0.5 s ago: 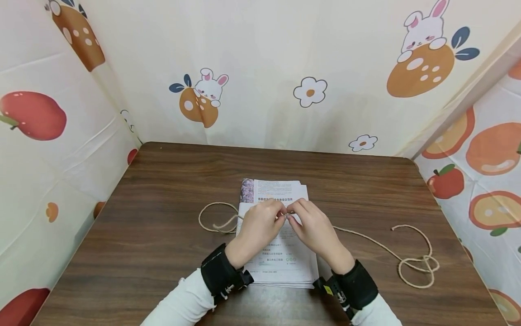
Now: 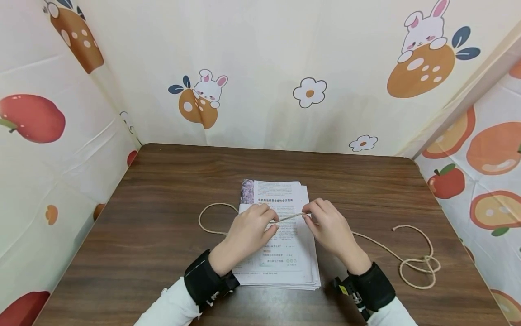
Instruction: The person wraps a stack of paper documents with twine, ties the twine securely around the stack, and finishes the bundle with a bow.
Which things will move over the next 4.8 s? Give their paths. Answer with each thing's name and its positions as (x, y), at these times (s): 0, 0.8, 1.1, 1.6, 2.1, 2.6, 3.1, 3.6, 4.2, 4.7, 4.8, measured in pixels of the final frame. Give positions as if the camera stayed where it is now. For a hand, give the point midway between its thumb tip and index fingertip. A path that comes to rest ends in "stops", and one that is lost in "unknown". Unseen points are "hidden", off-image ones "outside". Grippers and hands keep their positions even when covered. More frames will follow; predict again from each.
length of tan twine: (291, 216) (294, 201) (308, 199) (311, 202) (312, 204) (314, 203) stops
left hand: (277, 224) (225, 222) (215, 221) (211, 221) (218, 222) (225, 221) (227, 221) (230, 223) (235, 225) (255, 225) (260, 225)
right hand: (306, 216) (372, 204) (389, 201) (413, 195) (432, 198) (431, 208) (427, 232) (427, 239) (418, 232) (390, 211) (384, 210)

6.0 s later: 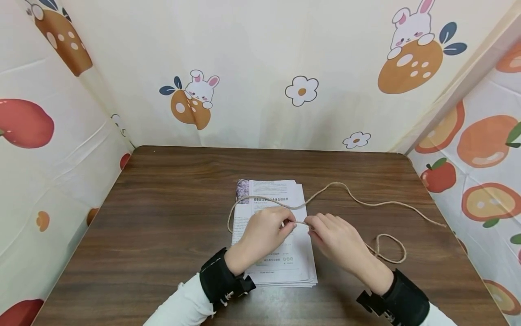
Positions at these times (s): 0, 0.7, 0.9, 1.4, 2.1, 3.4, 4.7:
length of tan twine: (303, 222) (293, 208) (292, 208) (290, 207) (280, 203) (267, 200) (269, 199)
left hand: (295, 225) (250, 199) (244, 194) (217, 184) (173, 197) (127, 214) (195, 202)
right hand: (311, 228) (337, 252) (336, 259) (345, 251) (315, 192) (262, 173) (273, 181)

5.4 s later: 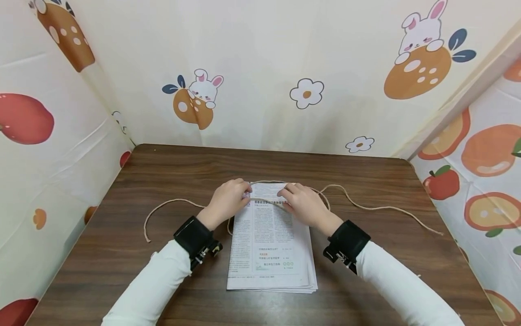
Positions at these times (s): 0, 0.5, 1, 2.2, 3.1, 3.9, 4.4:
left hand: (249, 196) (258, 199) (259, 200) (248, 181) (241, 183) (238, 193) (242, 203)
right hand: (281, 201) (283, 222) (283, 228) (251, 207) (242, 201) (257, 231) (257, 238)

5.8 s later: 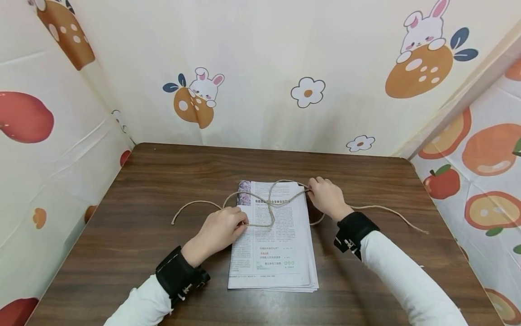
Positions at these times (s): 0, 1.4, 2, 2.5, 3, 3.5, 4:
left hand: (245, 228) (237, 247) (217, 250) (213, 251) (195, 249) (167, 248) (143, 247)
right hand: (310, 191) (315, 197) (316, 198) (327, 190) (338, 194) (350, 197) (356, 198)

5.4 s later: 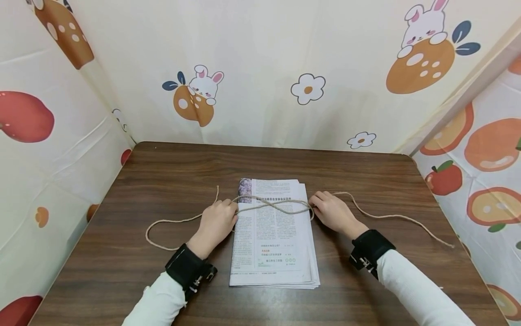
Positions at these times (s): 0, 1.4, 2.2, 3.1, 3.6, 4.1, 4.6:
length of tan twine: (273, 205) (274, 216) (275, 213) (274, 218) stops
left hand: (235, 215) (213, 230) (237, 224) (228, 227) (230, 238) (239, 254) (250, 265)
right hand: (312, 208) (345, 204) (312, 215) (319, 207) (310, 193) (296, 183) (287, 177)

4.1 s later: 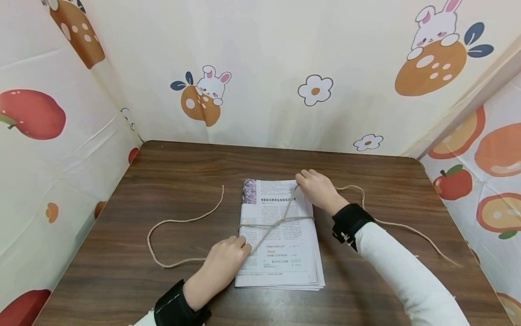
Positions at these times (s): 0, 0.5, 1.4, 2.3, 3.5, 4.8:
stack of printed papers: (279, 235) (279, 235) (277, 235) (279, 228) (281, 217) (281, 216)
left hand: (243, 254) (254, 265) (246, 268) (239, 231) (239, 204) (236, 213)
right hand: (301, 184) (293, 178) (306, 194) (328, 213) (330, 228) (326, 215)

